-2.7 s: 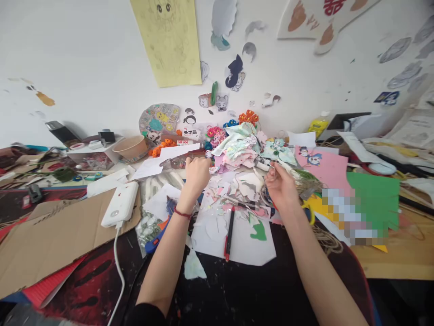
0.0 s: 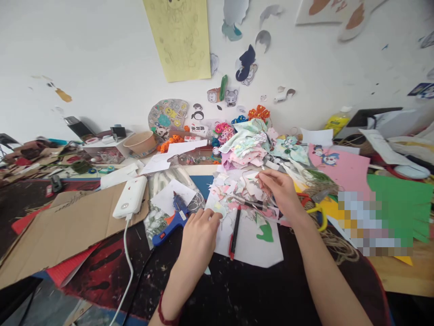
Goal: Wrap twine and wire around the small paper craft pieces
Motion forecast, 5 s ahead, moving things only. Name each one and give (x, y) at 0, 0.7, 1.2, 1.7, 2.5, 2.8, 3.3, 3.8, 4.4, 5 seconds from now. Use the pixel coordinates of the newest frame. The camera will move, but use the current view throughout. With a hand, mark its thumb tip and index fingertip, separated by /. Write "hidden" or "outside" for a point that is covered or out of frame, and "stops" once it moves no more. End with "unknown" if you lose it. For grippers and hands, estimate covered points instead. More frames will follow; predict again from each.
short piece of jute twine: hidden hidden hidden hidden hidden hidden (241, 197) (229, 208) (223, 209) (237, 194)
left hand: (214, 221)/(221, 219) (227, 232)/(219, 236) (231, 234)/(224, 236) (217, 217)/(220, 215) (215, 223)/(222, 224) (214, 217)/(219, 219) (220, 215)/(218, 216) (217, 210)/(216, 211) (217, 210)/(217, 210) (214, 210)/(213, 214)
right hand: (260, 174)/(258, 179) (256, 177)/(254, 181) (254, 179)/(253, 184) (253, 180)/(253, 186) (255, 181)/(253, 186) (254, 182)/(253, 187) (243, 192)/(242, 195) (231, 204)/(229, 208) (227, 207)/(224, 212) (239, 188)/(238, 194)

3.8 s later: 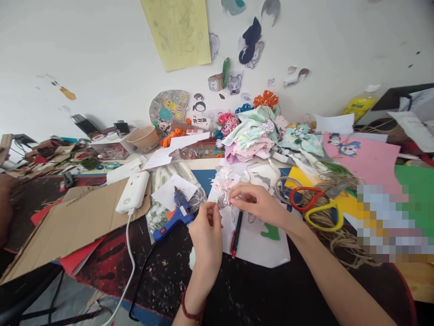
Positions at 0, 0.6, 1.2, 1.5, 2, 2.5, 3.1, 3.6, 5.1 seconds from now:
small cartoon paper cutout: (221, 199) (224, 199) (218, 201) (215, 212) stops
short piece of jute twine: (229, 205) (223, 206) (238, 190) (238, 188) (213, 204) (215, 202) (220, 203) (224, 198) (237, 202)
left hand: (217, 206)/(217, 207) (217, 206)/(218, 206) (214, 207)/(213, 211) (210, 220)/(210, 221) (203, 221)/(205, 219) (214, 212)/(219, 208) (211, 213)/(214, 207) (215, 216)/(219, 210) (248, 225)/(254, 230)
right hand: (231, 200)/(230, 204) (226, 205)/(224, 210) (240, 184)/(240, 189) (240, 183)/(243, 187) (214, 198)/(218, 205) (216, 199)/(215, 201) (224, 202)/(217, 193) (236, 185)/(230, 186) (234, 186)/(237, 190)

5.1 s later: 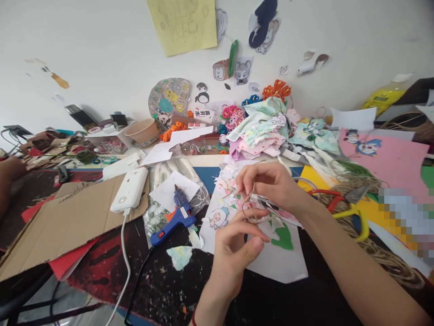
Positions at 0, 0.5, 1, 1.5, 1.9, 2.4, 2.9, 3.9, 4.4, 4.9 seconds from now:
short piece of jute twine: (248, 208) (250, 207) (254, 203) (252, 203) (264, 209) (267, 212) (265, 216) (264, 209) (266, 214) (278, 218)
left hand: (263, 239)/(269, 242) (250, 235)/(262, 231) (248, 238)/(258, 230) (253, 238)/(269, 237) (239, 238)/(245, 241) (277, 243)/(280, 249) (264, 248)/(280, 245) (254, 249)/(276, 246) (263, 255)/(251, 252) (270, 251)/(261, 252)
right hand: (246, 189)/(249, 194) (253, 180)/(257, 184) (257, 175)/(261, 181) (259, 177)/(263, 183) (262, 182)/(266, 188) (268, 185)/(270, 192) (274, 181)/(275, 189) (266, 174)/(270, 178) (270, 175)/(265, 179) (280, 174)/(272, 177)

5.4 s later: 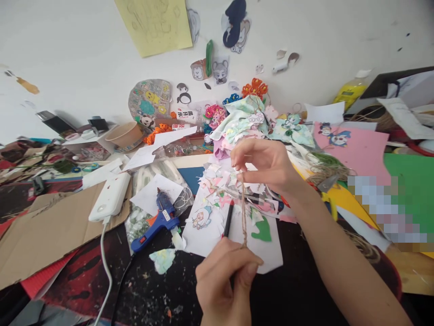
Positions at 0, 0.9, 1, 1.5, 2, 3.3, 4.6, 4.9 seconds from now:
short piece of jute twine: (243, 210) (240, 213) (239, 212) (235, 210) (219, 213) (204, 221) stops
left hand: (255, 261)/(267, 266) (245, 255)/(254, 259) (237, 251)/(242, 261) (225, 254)/(213, 250) (205, 248)/(196, 250) (195, 237)/(199, 247) (190, 253)/(197, 253) (182, 241)/(190, 243)
right hand: (239, 178)/(237, 166) (242, 178)/(242, 181) (245, 177)/(248, 183) (248, 180)/(248, 194) (236, 185)/(234, 195) (210, 232)/(191, 192) (207, 218)/(208, 221) (207, 222)/(203, 220)

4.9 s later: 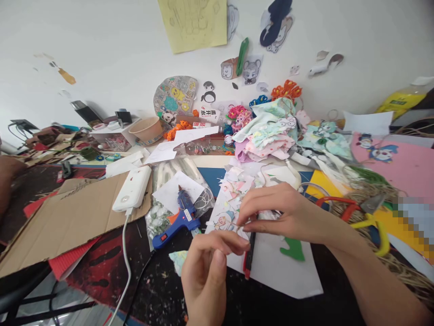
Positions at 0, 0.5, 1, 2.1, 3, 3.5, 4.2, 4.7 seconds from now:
small cartoon paper cutout: (224, 222) (224, 222) (224, 222) (233, 225) (239, 238) (250, 262) (296, 91) (345, 63)
short piece of jute twine: (237, 230) (234, 224) (235, 215) (237, 201) (240, 204) (241, 204) (367, 65) (371, 51)
left hand: (220, 250)/(230, 254) (218, 239)/(224, 244) (226, 238)/(234, 234) (230, 229)/(236, 232) (239, 249)/(249, 252) (247, 251)/(255, 254) (309, 61)/(325, 63) (351, 38)/(365, 42)
right hand: (245, 232)/(239, 229) (239, 225)/(239, 228) (243, 213)/(245, 220) (247, 210)/(238, 199) (247, 208)/(244, 207) (248, 209)/(246, 209) (390, 54)/(369, 70) (388, 43)/(379, 59)

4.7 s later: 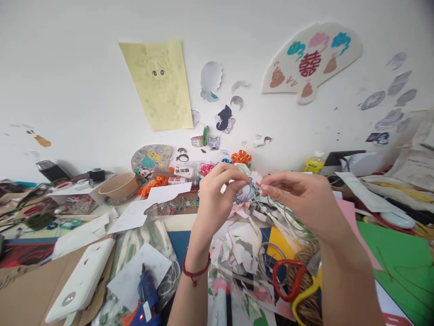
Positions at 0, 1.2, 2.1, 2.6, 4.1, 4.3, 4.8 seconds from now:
small cartoon paper cutout: (246, 190) (252, 190) (253, 193) (255, 192) (266, 180) stops
left hand: (244, 179)/(250, 184) (252, 179)/(260, 187) (256, 181)/(262, 186) (258, 181)/(264, 187) (266, 190)/(270, 197) stops
right hand: (260, 187)/(262, 188) (260, 190)/(266, 188) (261, 190)/(267, 188) (263, 189)/(264, 184) (277, 186)/(275, 186) stops

